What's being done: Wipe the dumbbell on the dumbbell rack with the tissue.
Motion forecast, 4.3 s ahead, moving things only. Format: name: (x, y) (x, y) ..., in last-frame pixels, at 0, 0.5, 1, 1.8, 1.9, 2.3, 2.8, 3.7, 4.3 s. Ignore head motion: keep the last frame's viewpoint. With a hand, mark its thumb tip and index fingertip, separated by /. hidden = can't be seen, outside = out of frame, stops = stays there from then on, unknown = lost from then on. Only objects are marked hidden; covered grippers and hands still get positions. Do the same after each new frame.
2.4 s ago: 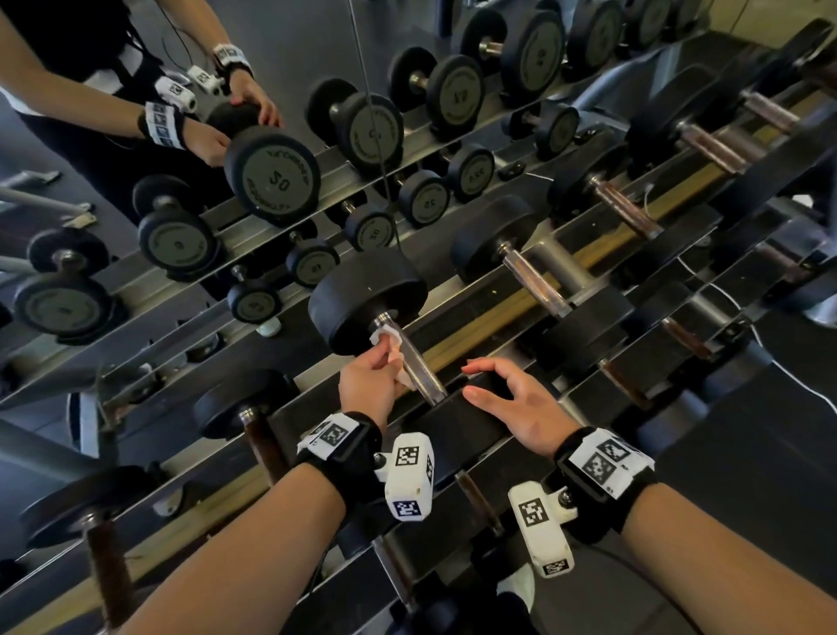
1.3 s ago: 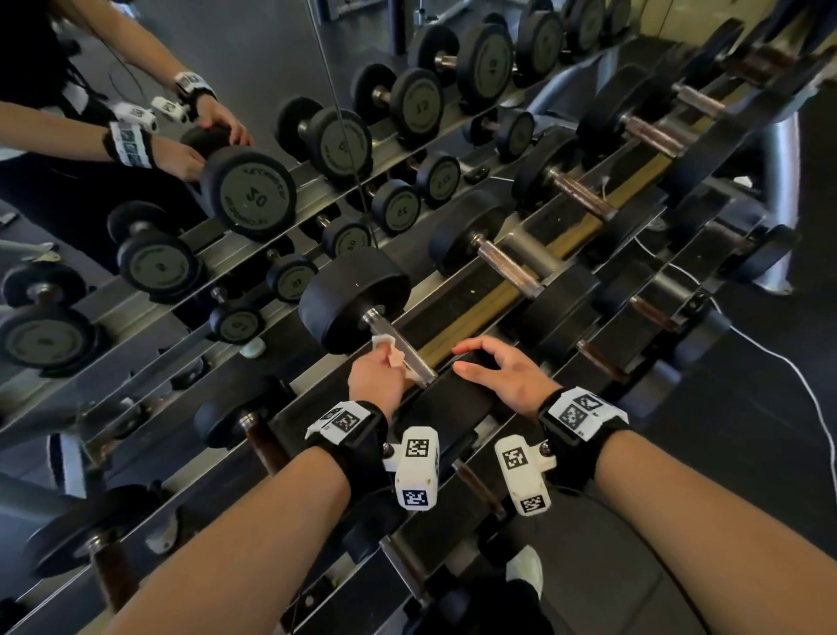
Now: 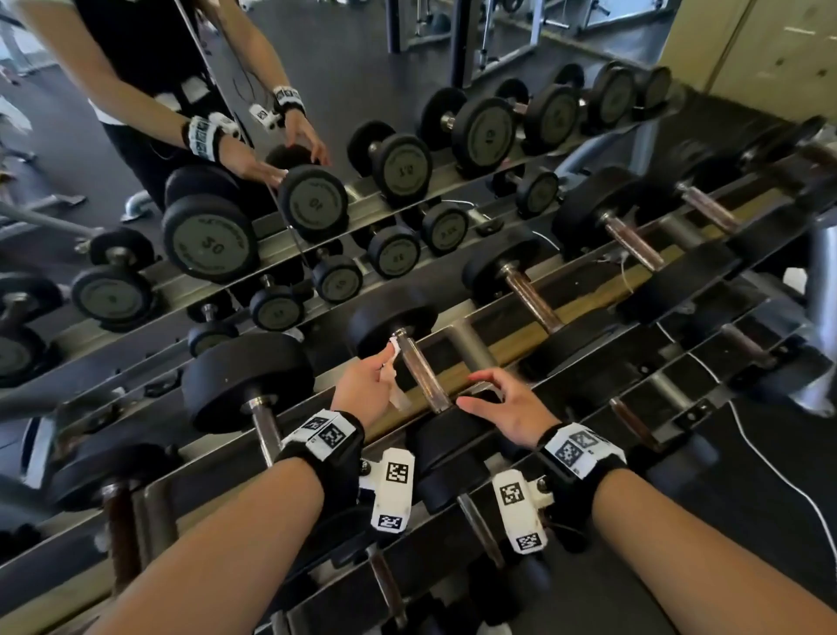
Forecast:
white tissue: (391, 361) (399, 339) (406, 344) (421, 341) (426, 337) (438, 372) (441, 387) (439, 368) (446, 386)
left hand: (390, 371)/(397, 346) (409, 355)/(409, 344) (408, 356)/(409, 344) (410, 355)/(423, 343) (410, 349)/(426, 334) (414, 410)/(453, 381) (416, 396)/(456, 382) (415, 390)/(448, 361) (430, 389)/(449, 385)

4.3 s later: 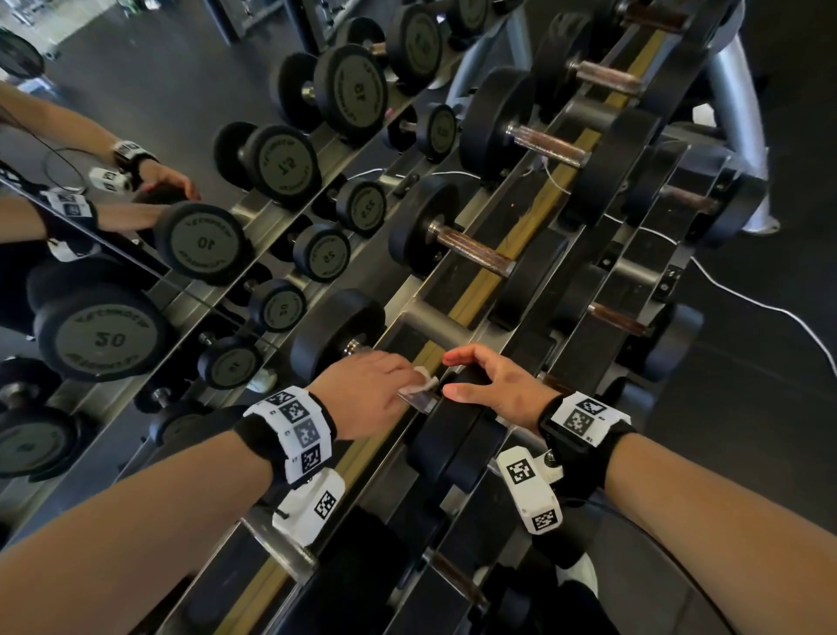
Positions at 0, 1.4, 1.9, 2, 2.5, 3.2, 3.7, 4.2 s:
white tissue: (420, 382) (380, 353) (379, 359) (409, 374) (385, 372) (366, 398) (367, 384) (379, 389)
left hand: (404, 396)/(424, 378) (363, 390)/(380, 343) (367, 403)/(384, 350) (386, 430)/(417, 367) (393, 428)/(397, 365) (376, 399)/(346, 388) (385, 387)/(363, 379) (388, 394)/(368, 373)

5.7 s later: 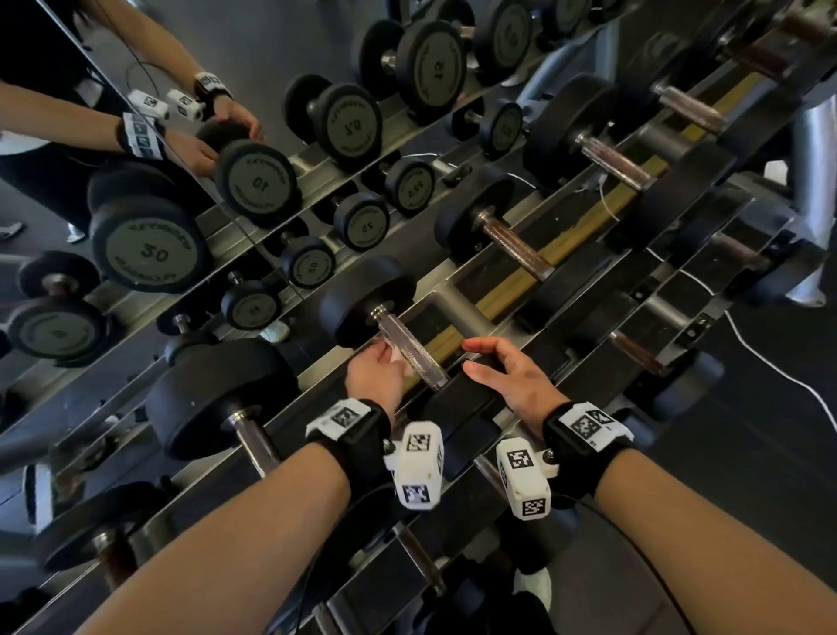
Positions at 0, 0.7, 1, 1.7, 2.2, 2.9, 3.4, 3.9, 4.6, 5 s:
white tissue: (394, 354) (425, 341) (458, 292) (486, 241) (504, 240) (523, 254) (499, 237) (541, 267) (521, 229) (507, 215)
left hand: (402, 369)/(389, 341) (416, 357)/(418, 322) (456, 304)/(449, 277) (481, 248)/(479, 223) (510, 246)/(509, 235) (529, 255)/(536, 262) (501, 241)/(501, 231) (550, 259)/(552, 259) (523, 245)/(529, 235) (507, 233)/(516, 221)
right hand: (464, 367)/(465, 346) (463, 362)/(467, 345) (557, 246)/(552, 231) (581, 251)/(575, 245) (575, 256)/(572, 245) (576, 255)/(570, 244) (581, 250)/(570, 244) (584, 247)/(571, 243) (583, 248)/(573, 241) (578, 252)/(574, 243)

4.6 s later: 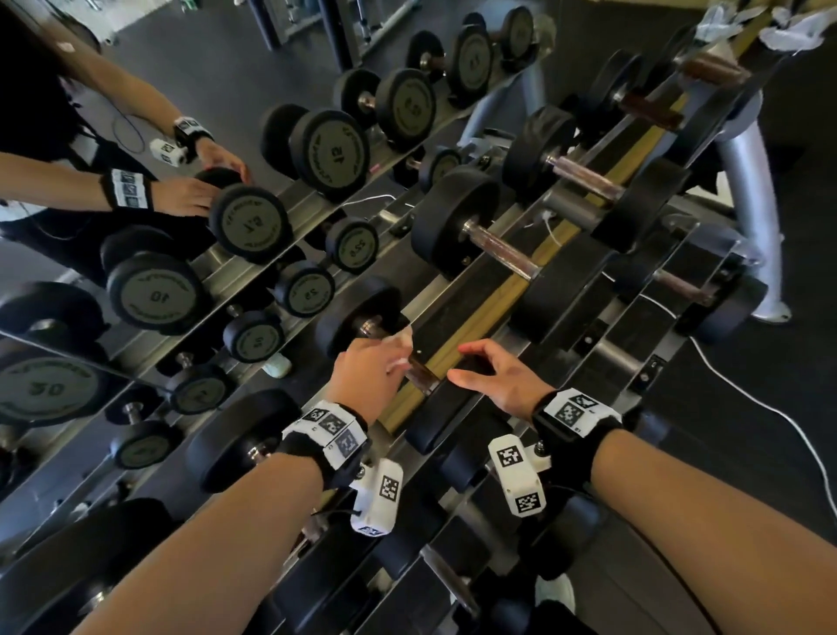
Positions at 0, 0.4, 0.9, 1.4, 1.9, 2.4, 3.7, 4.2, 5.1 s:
white tissue: (400, 343) (384, 331) (384, 328) (398, 338) (417, 359) (414, 352) hidden (406, 344) (379, 327)
left hand: (402, 363)/(411, 347) (384, 351)/(396, 334) (388, 350)/(400, 331) (398, 356)/(416, 340) (414, 379)/(429, 355) (408, 359)/(420, 354) (401, 353)/(427, 346) (388, 351)/(415, 337) (388, 369)/(387, 334)
right hand: (449, 375)/(455, 351) (449, 376)/(456, 354) (450, 375)/(455, 354) (449, 375)/(455, 355) (450, 375)/(455, 356) (450, 374)/(455, 353) (452, 381)/(476, 355) stops

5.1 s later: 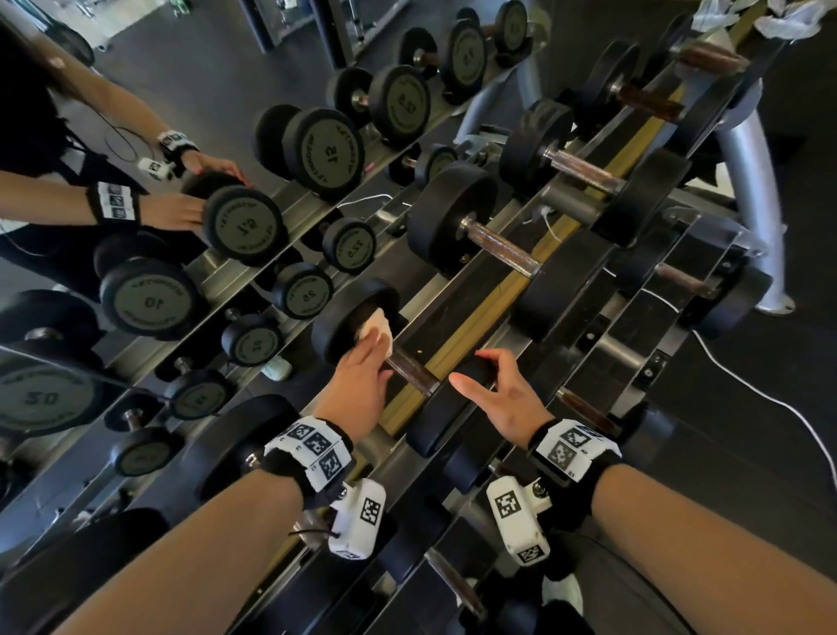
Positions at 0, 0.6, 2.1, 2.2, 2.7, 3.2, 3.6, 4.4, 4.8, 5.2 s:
white tissue: (377, 329) (374, 352) (385, 369) (374, 357) (376, 358) (385, 368) (404, 386) (380, 368) (414, 387) (400, 385)
left hand: (386, 371)/(385, 336) (388, 357)/(378, 349) (382, 366)/(375, 354) (372, 358)/(367, 347) (374, 359)/(365, 346) (385, 373)/(376, 357) (396, 386)/(391, 369) (380, 374)/(374, 356) (416, 392)/(409, 378) (400, 391)/(400, 369)

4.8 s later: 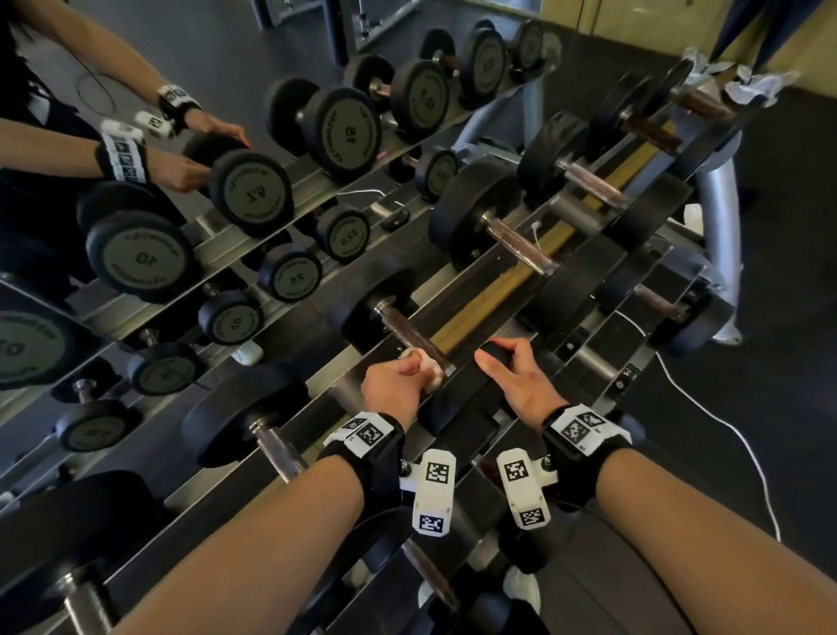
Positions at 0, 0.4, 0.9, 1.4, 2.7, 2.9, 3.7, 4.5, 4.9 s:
white tissue: (426, 368) (414, 364) (477, 269) (505, 256) (507, 242) (531, 263) (520, 256) (528, 224) (522, 234)
left hand: (429, 373)/(421, 359) (415, 369)/(414, 348) (478, 277)/(474, 256) (511, 259)/(498, 245) (511, 242)/(509, 233) (535, 264)/(535, 257) (526, 255)/(518, 245) (532, 228)/(528, 210) (523, 235)/(522, 221)
right hand: (476, 354)/(489, 344) (478, 358)/(487, 346) (554, 235)/(553, 233) (588, 243)/(587, 236) (601, 234)/(586, 235) (601, 234)/(585, 235) (592, 243)/(587, 236) stops

